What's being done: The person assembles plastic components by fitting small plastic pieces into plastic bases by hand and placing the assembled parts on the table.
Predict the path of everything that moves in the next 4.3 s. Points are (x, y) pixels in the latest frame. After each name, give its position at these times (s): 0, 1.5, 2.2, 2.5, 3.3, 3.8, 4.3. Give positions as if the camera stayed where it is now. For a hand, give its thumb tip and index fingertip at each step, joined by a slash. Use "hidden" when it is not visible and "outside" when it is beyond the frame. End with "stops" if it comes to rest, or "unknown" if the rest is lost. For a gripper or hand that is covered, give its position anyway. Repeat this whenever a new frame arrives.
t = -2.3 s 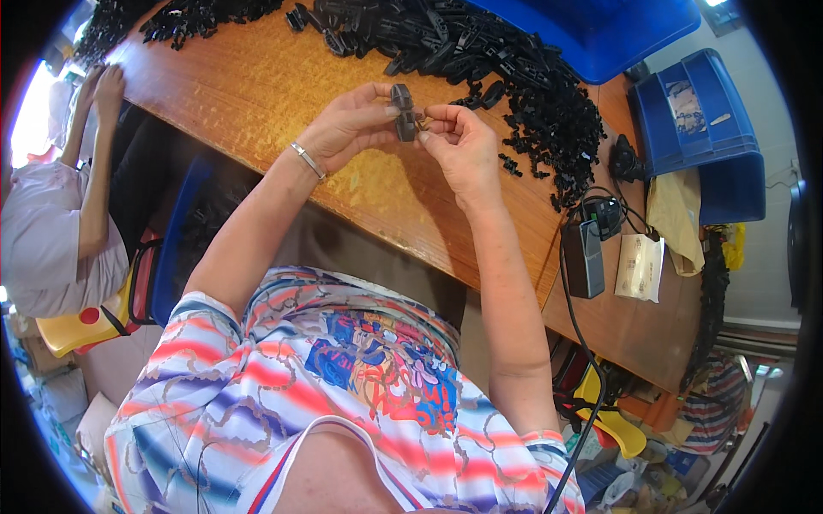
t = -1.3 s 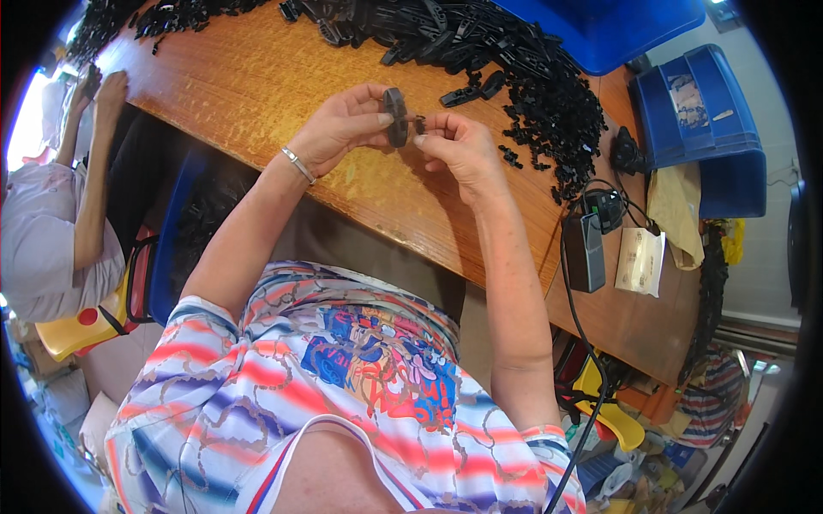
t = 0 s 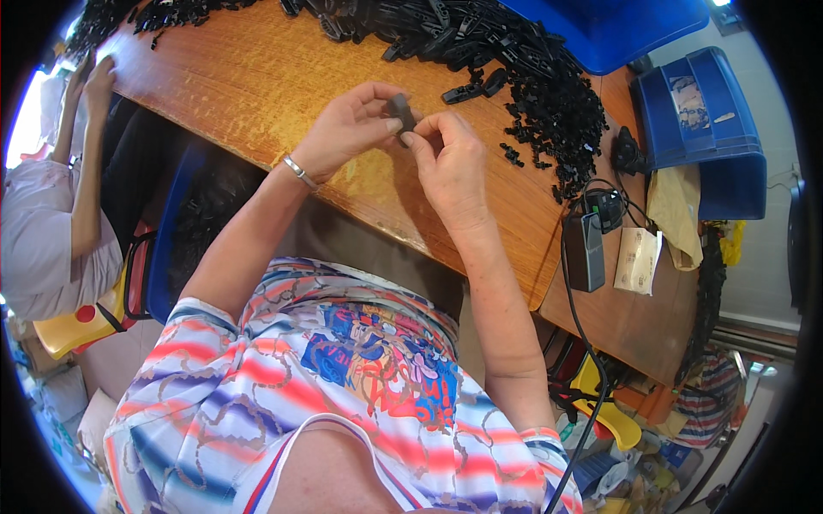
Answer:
black oblong plastic base: (403, 118) (449, 96) (433, 107) (427, 108) (393, 123) hidden hidden
small black plastic piece: hidden (463, 101) (438, 109) (443, 105) hidden hidden hidden
small black plastic piece: (511, 154) (511, 154) (511, 154) (511, 154) (511, 154) (500, 154) (489, 153)
left hand: (397, 126)/(405, 100) (437, 106)/(440, 91) (418, 105)/(437, 94) (421, 113)/(436, 94) (404, 139)/(410, 120) (235, 141)/(240, 137) (501, 96)/(499, 74)
right hand: (408, 140)/(423, 138) (465, 122)/(471, 111) (443, 122)/(449, 113) (445, 122)/(453, 114) (382, 157)/(406, 149) (495, 157)/(500, 154) (490, 153)/(501, 149)

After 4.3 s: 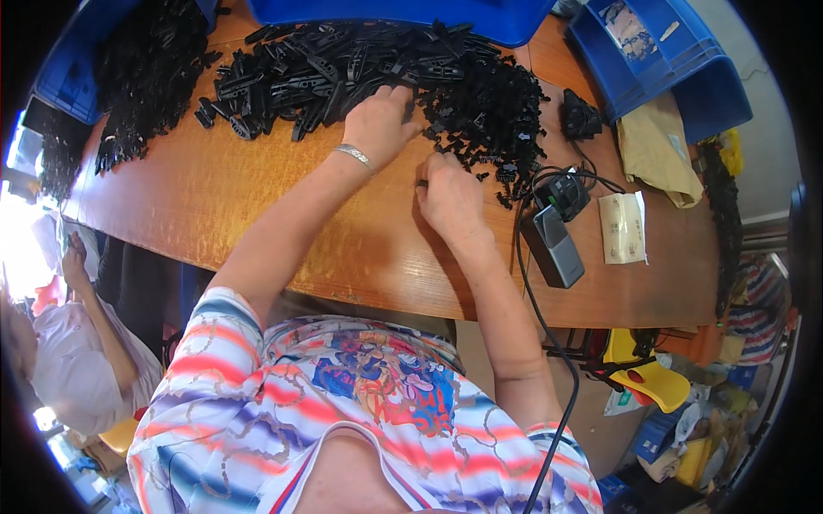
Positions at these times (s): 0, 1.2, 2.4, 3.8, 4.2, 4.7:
black oblong plastic base: (408, 108) (329, 195) (327, 224) (312, 233) stops
small black plastic piece: (422, 184) (344, 190) hidden hidden hidden hidden
small black plastic piece: hidden (369, 156) (369, 156) (348, 176) (348, 178) hidden
left hand: (413, 123)/(404, 101) (326, 198)/(324, 185) (327, 191)/(323, 188) (334, 182)/(335, 167) stops
right hand: (424, 183)/(431, 175) (357, 199)/(362, 192) (361, 215)/(374, 205) (359, 181)/(360, 175) stops

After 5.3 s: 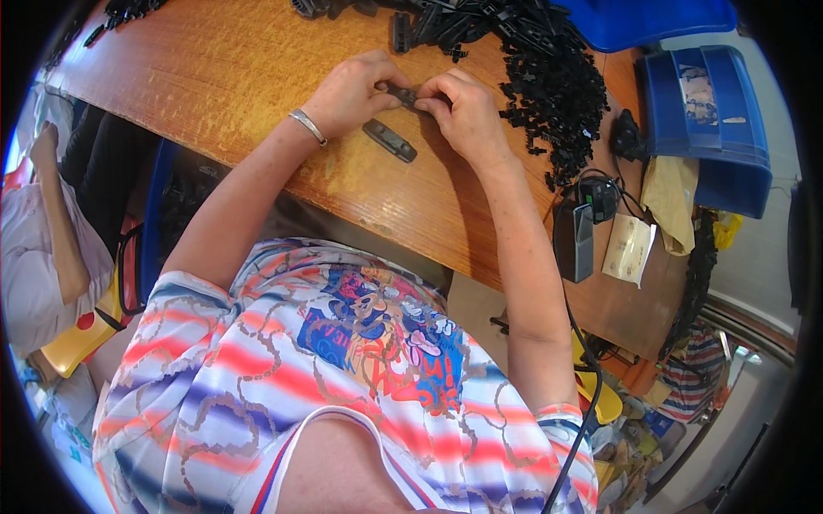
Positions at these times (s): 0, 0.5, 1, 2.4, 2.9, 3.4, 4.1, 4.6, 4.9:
black oblong plastic base: (405, 95) (418, 105) (391, 153) stops
black oblong plastic base: (400, 33) (400, 33) (400, 33) (406, 94) (407, 103) (416, 118) (408, 138) stops
black oblong plastic base: hidden hidden hidden hidden hidden hidden (425, 27) (420, 41) (421, 80)
small black plastic piece: hidden hidden (484, 135) (427, 109) (419, 108) hidden hidden hidden hidden
small black plastic piece: hidden hidden hidden hidden hidden hidden (461, 52) (463, 64) (444, 73)
left hand: (397, 101)/(400, 87) (408, 88)/(399, 86) (382, 110)/(382, 102) (393, 99)/(388, 83) (399, 112)/(400, 94) (404, 101)/(395, 94) (422, 47)/(410, 30) (421, 41)/(415, 22) (424, 82)/(429, 54)
right hand: (419, 101)/(425, 93) (418, 101)/(439, 101) (489, 147)/(497, 142) (425, 122)/(438, 121) (423, 107)/(427, 105) (423, 110)/(432, 108) (460, 59)/(466, 51) (464, 69)/(474, 67) (452, 83)/(459, 80)

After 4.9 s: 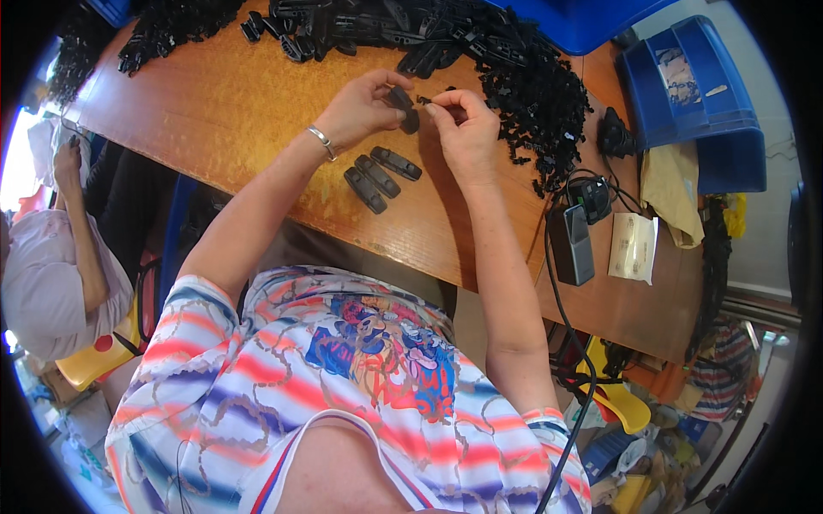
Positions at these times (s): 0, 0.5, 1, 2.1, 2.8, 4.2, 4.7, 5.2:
black oblong plastic base: (404, 109) (405, 114) (406, 114) (421, 124) (434, 134) (407, 153) (400, 149) (407, 151)
small black plastic piece: (423, 100) (415, 118) (415, 118) hidden hidden hidden hidden hidden
left hand: (406, 111)/(409, 85) (397, 120)/(401, 101) (400, 121)/(401, 103) (410, 125)/(415, 111) (421, 116)/(413, 111) unknown
right hand: (431, 109)/(437, 105) (419, 123)/(424, 117) (420, 121)/(422, 115) (437, 129)/(437, 123) (429, 127)/(446, 133) (426, 146)/(434, 149) stops

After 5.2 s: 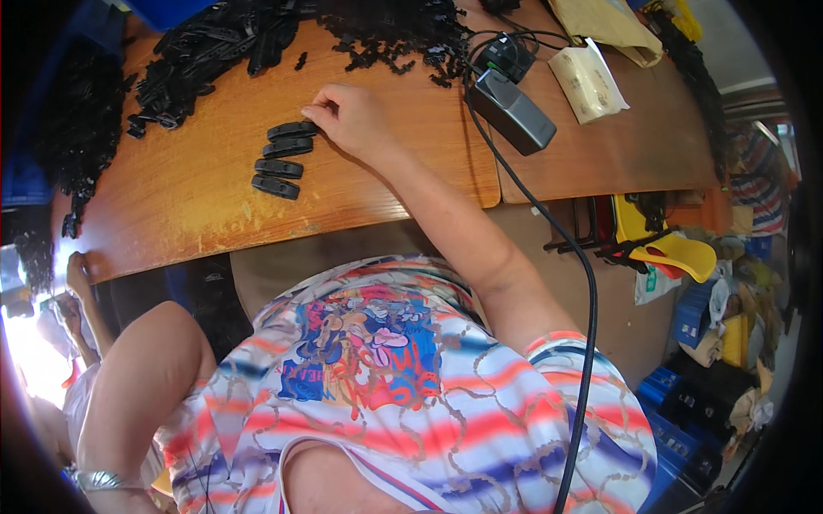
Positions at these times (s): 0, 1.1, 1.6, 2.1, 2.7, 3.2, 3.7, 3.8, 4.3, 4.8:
black oblong plastic base: hidden (275, 53) (269, 80) (275, 82) (284, 94) (282, 95) (270, 119) (262, 126) (255, 145) (255, 145)
small black plastic piece: (301, 60) (302, 71) (271, 84) (272, 82) (283, 84) (278, 86) hidden hidden hidden hidden
small black plastic piece: hidden hidden hidden hidden hidden hidden hidden hidden (355, 62) (321, 69)
right hand: (306, 114)/(318, 114) (310, 76)/(308, 69) (286, 92)/(286, 83) (291, 91)/(289, 80) (298, 97)/(299, 86) (291, 99)/(293, 87) (275, 139)/(287, 125) (271, 150)/(283, 136) (357, 68)/(360, 56) (323, 78)/(331, 70)

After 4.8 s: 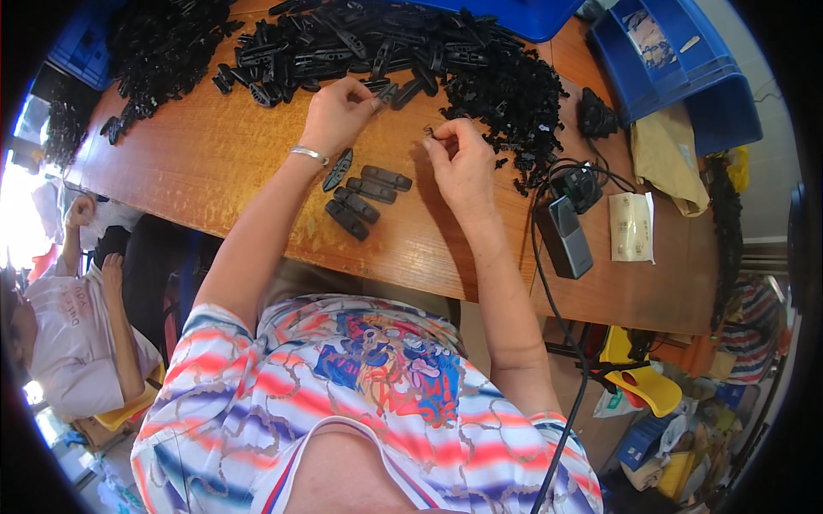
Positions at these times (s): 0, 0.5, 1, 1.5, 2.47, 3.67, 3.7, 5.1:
black oblong plastic base: (383, 95) (393, 123) (391, 129) (375, 151) (366, 157) (380, 159) stops
black oblong plastic base: (406, 93) (406, 93) (406, 93) (406, 93) (406, 93) (411, 119) (411, 119) hidden
small black plastic piece: (430, 132) (399, 134) (398, 135) (389, 148) hidden hidden hidden hidden
small black plastic piece: hidden hidden hidden hidden (455, 133) (431, 129) (429, 129) hidden
left hand: (375, 107)/(369, 102) (383, 127)/(397, 106) (374, 122)/(394, 107) (371, 123)/(393, 127) (366, 154)/(370, 141) (418, 132)/(418, 116) (418, 132)/(418, 116) (348, 134)/(352, 124)
right hand: (427, 142)/(438, 137) (403, 141)/(411, 136) (407, 147)/(411, 140) (404, 156)/(403, 151) (446, 139)/(461, 135) (437, 138)/(444, 136) (436, 139)/(443, 136) (447, 125)/(453, 121)

